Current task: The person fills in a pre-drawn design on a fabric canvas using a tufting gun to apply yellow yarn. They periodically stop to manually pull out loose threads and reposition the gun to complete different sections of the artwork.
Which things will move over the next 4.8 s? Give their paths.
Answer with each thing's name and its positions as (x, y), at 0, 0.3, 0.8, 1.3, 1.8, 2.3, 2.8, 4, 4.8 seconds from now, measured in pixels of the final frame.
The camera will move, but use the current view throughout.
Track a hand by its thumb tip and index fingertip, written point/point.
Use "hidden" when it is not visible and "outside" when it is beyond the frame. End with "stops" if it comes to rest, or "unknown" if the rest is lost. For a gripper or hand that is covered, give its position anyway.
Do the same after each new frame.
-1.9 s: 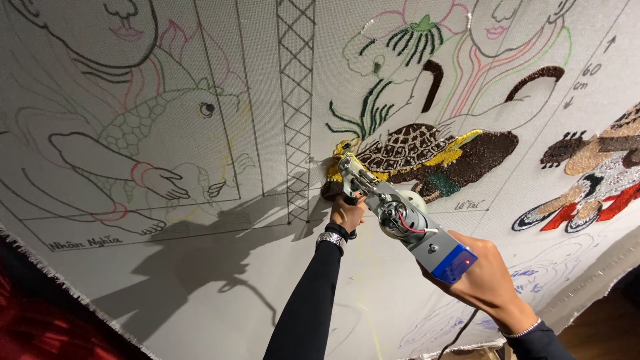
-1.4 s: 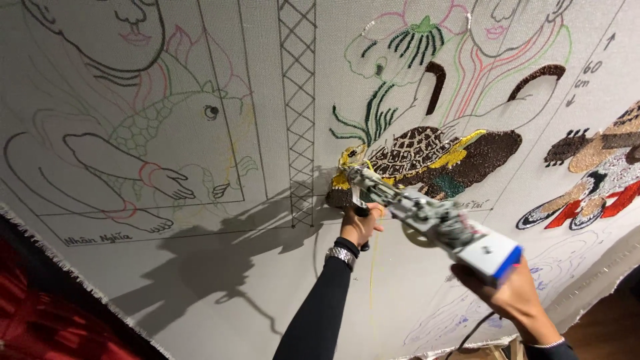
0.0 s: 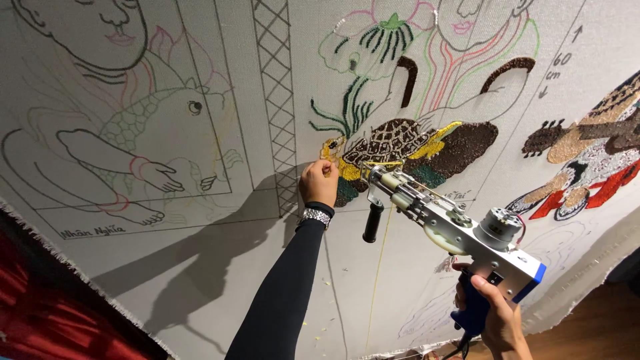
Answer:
silver and blue tufting gun: (463, 237) (459, 239) (452, 237) (445, 232) (441, 232) (436, 230) (416, 221) (395, 217) (445, 236)
left hand: (332, 164)/(328, 167) (338, 182)/(334, 184) (367, 213)/(356, 196) (378, 213)/(381, 218) (377, 222)/(376, 229) (375, 222)/(370, 228) (367, 210)/(364, 211) (351, 198)/(354, 202) (380, 219)/(382, 225)
right hand: (476, 280)/(467, 272) (471, 280)/(457, 272) (466, 277)/(450, 268) (456, 273)/(441, 266) (452, 271)/(437, 267) (447, 266)/(433, 264) (421, 257)/(417, 255) (390, 253)/(392, 259) (456, 276)/(437, 270)

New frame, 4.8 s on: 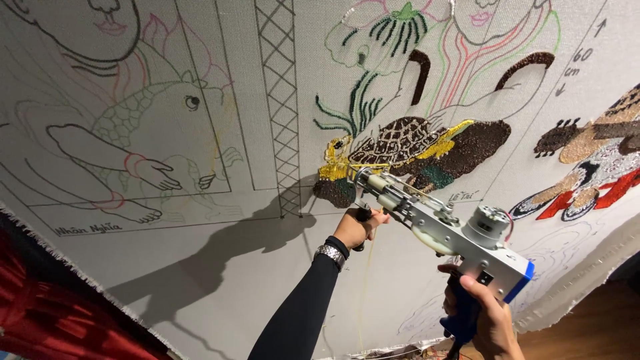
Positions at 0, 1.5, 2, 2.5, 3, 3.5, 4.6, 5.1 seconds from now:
silver and blue tufting gun: (452, 236) (427, 223) (401, 221) (399, 217) (401, 215) (408, 216) (414, 213) (453, 233)
left hand: (384, 217)/(386, 223) (375, 210)/(370, 208) (353, 197)/(343, 206) (351, 192)/(342, 210) (352, 190)/(345, 207) (357, 191)/(348, 207) (362, 190)/(348, 205) (389, 210)/(390, 217)
right hand: (464, 279)/(443, 271) (434, 260)/(425, 257) (397, 256)/(393, 254) (394, 249)/(391, 259) (398, 250)/(392, 260) (405, 252)/(399, 262) (411, 248)/(402, 255) (465, 275)/(440, 270)

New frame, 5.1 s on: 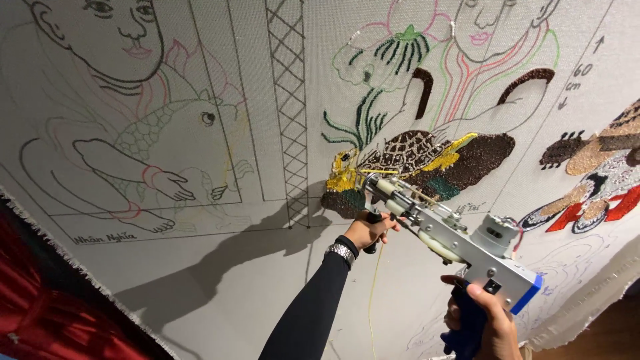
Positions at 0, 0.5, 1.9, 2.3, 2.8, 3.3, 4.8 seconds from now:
silver and blue tufting gun: (460, 245) (469, 248) (446, 251) (443, 248) (433, 241) (407, 232) (410, 229)
left hand: (395, 222)/(397, 229) (347, 186)/(342, 189) (384, 233)/(381, 229) (383, 231)/(379, 233) (378, 225)/(377, 227) (365, 214)/(360, 220) (360, 203)/(357, 211)
right hand: (472, 288)/(447, 282) (484, 293)/(451, 283) (458, 292)/(433, 288) (455, 289)/(430, 286) (444, 280)/(421, 278) (406, 267)/(401, 264) (408, 265)/(398, 273)

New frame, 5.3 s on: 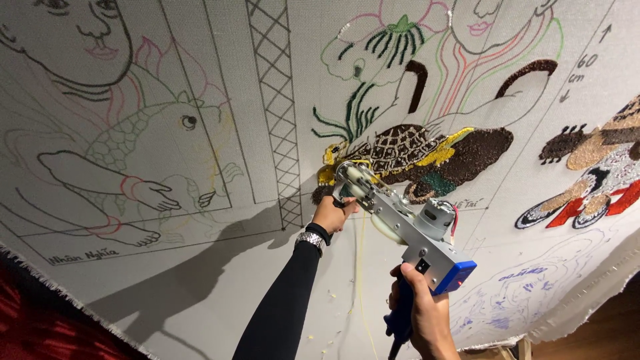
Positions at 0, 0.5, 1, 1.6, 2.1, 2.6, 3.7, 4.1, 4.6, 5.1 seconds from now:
silver and blue tufting gun: (408, 229) (410, 229) (453, 242) (445, 240) (443, 237) (423, 232) (405, 229) (407, 225) (419, 231) (459, 243)
left hand: (357, 201)/(347, 212) (358, 202)/(352, 208) (384, 216)/(387, 217) (381, 222)/(384, 227) (382, 224)/(382, 228) (374, 213)/(369, 220) (353, 205)/(345, 214) (354, 200)/(348, 210) (365, 208)/(361, 211) (390, 222)/(390, 218)
right hand: (406, 267)/(397, 276) (409, 268)/(400, 276) (465, 285)/(441, 279) (461, 284)/(434, 281) (457, 279)/(433, 281) (427, 272)/(411, 271) (403, 266)/(396, 275) (404, 263)/(398, 273) (422, 272)/(409, 273) (480, 292)/(448, 284)

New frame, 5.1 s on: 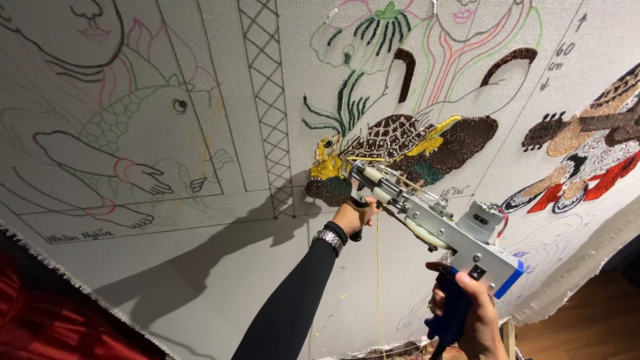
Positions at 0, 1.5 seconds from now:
left hand: (378, 209)/(378, 205) (331, 165)/(327, 168)

